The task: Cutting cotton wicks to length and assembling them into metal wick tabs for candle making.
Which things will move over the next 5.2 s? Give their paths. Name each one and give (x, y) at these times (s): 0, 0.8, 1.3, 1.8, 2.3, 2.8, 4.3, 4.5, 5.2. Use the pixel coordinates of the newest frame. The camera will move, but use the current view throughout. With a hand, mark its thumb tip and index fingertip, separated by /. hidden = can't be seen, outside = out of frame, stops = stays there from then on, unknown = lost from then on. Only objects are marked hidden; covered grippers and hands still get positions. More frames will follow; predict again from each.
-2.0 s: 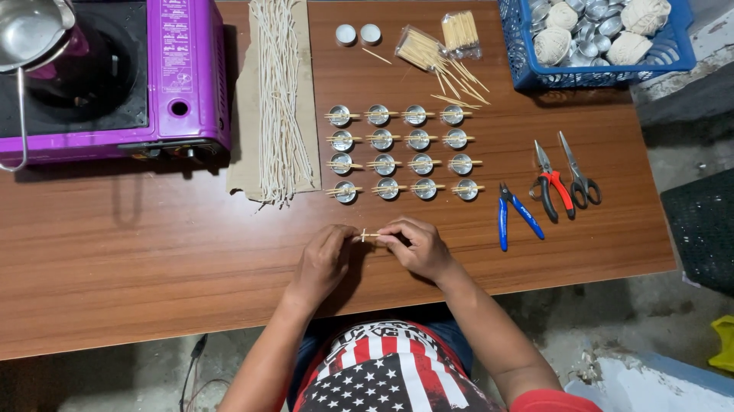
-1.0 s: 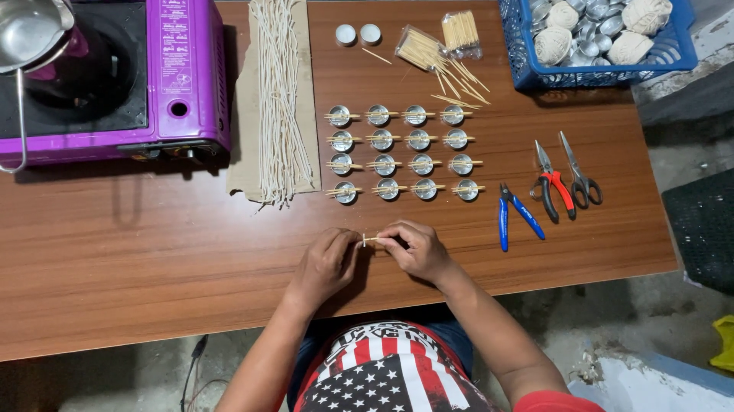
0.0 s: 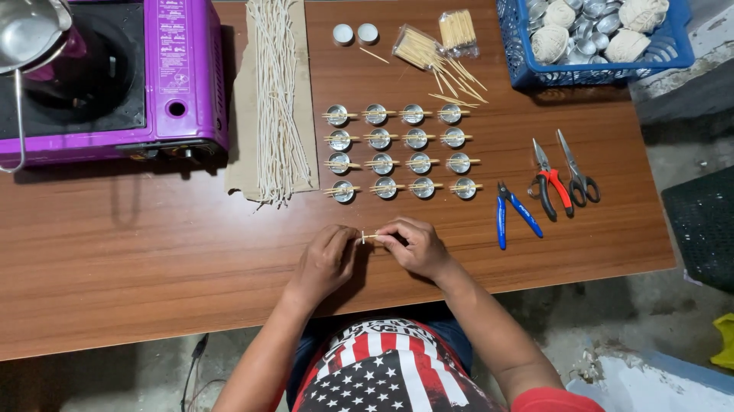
toothpick holder with short wick: (364, 237) (352, 231) (352, 227) (348, 224) (345, 223) (348, 222) (334, 221) (333, 223) (348, 224)
aluminium tealight cup: hidden hidden hidden hidden hidden (589, 41) (356, 225) (354, 224) (348, 222)
left hand: (358, 240)/(359, 237) (342, 237)/(339, 232) (341, 234)/(339, 229) (338, 231)/(336, 228) (336, 230)/(334, 227) (338, 228)/(336, 227) (319, 227)/(322, 225) (318, 229)/(321, 226) (326, 228)/(332, 225)
right hand: (378, 236)/(377, 235) (410, 212)/(409, 208) (509, 135)/(509, 128) (593, 44)/(583, 45) (583, 49)/(584, 49) (598, 28)/(592, 34) (348, 239)/(353, 208) (347, 243)/(352, 207) (357, 228)/(357, 214)

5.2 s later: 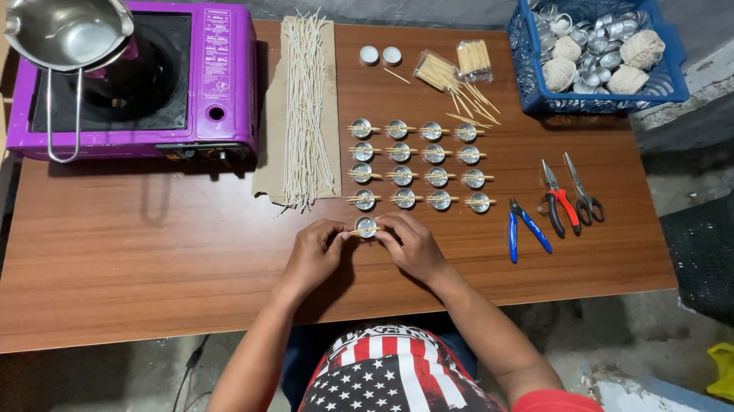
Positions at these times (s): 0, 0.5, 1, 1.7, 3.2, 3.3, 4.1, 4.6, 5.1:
left hand: (344, 233)/(350, 230) (350, 228)/(354, 223) (357, 240)/(357, 222) (364, 242)/(361, 223) (370, 242)/(362, 220) (370, 243)/(361, 220) (289, 231)/(292, 226) (304, 244)/(306, 235) (302, 202)/(298, 189)
right hand: (374, 233)/(375, 220) (380, 226)/(378, 223) (382, 226)/(379, 224) (381, 229)/(379, 226) (381, 231)/(381, 225) (382, 232)/(381, 225) (402, 254)/(400, 249) (405, 243)/(400, 242) (415, 239)/(411, 237)

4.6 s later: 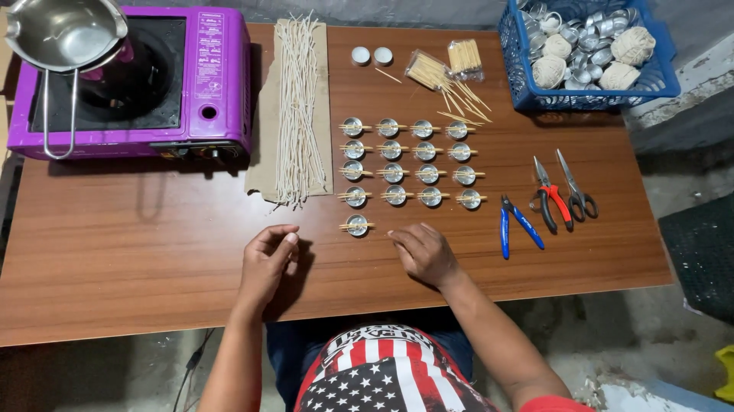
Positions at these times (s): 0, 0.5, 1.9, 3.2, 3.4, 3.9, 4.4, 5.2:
left hand: (295, 241)/(297, 232) (294, 199)/(289, 187) (290, 179)/(287, 183) (287, 190)/(285, 180) (286, 189)/(284, 179) (289, 170)/(283, 165) (268, 172)/(273, 161) (283, 156)/(276, 162)
right hand: (394, 239)/(389, 238) (405, 236)/(400, 233) (414, 232)/(410, 230) (501, 232)/(521, 232) (562, 215)/(570, 212) (590, 207)/(593, 198) (589, 201)/(596, 187) (586, 203)/(592, 192)

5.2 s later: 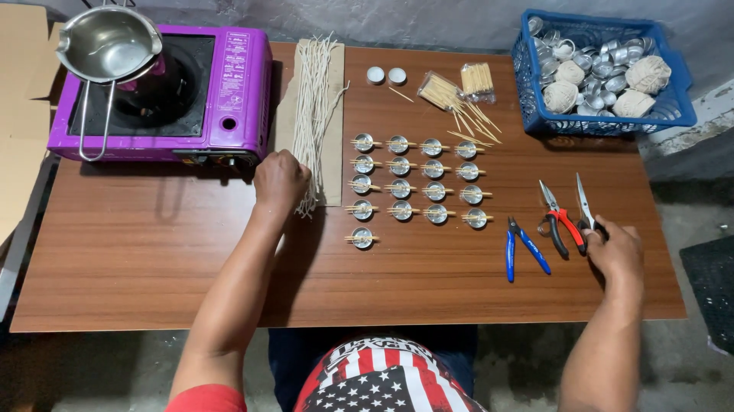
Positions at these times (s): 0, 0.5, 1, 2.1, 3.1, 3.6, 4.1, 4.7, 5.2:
left hand: (294, 168)/(286, 173) (303, 164)/(291, 167) (298, 165)/(292, 173) (281, 158)/(283, 162) (306, 172)/(317, 166) (271, 128)/(273, 124) (275, 183)/(298, 165) (302, 172)/(313, 165) (271, 139)/(278, 138)

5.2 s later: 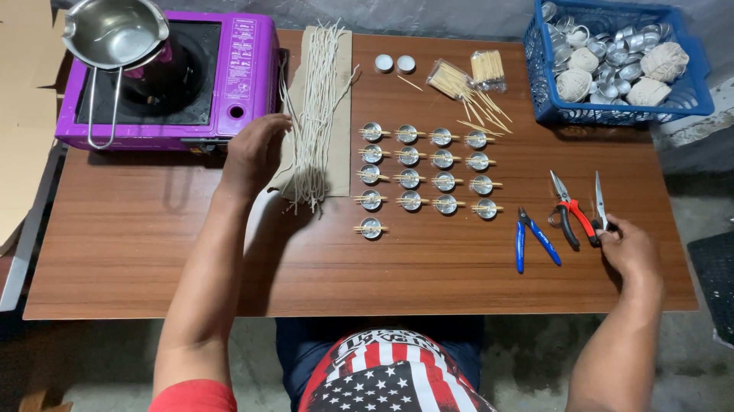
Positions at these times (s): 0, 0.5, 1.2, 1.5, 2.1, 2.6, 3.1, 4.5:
left hand: (280, 127)/(287, 126) (297, 145)/(300, 144) (273, 183)/(276, 181) (289, 155)/(281, 164) (279, 149)/(276, 162) (281, 143)/(280, 156) (286, 152)/(289, 163) (317, 137)/(308, 143)

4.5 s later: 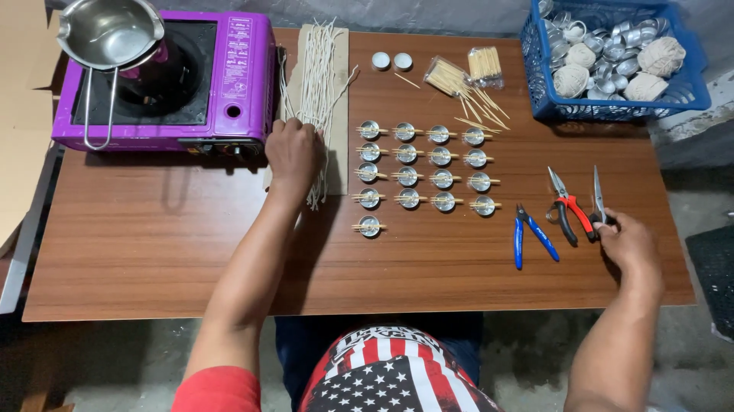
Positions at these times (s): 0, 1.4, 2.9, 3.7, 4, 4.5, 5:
black-handled scissors: (600, 205) (601, 210) (497, 250) (350, 279) (349, 276) (345, 275) (343, 273)
long white cotton wick: hidden (198, 94) (251, 252) (248, 268) stops
left hand: (316, 133)/(307, 140) (272, 148)/(264, 150) (324, 252)/(324, 246) stops
right hand: (601, 225)/(605, 212) (602, 228)/(606, 215) (491, 284)/(487, 251) (352, 301)/(349, 288) (348, 299)/(345, 281) (343, 297)/(340, 277) (342, 295)/(340, 275)

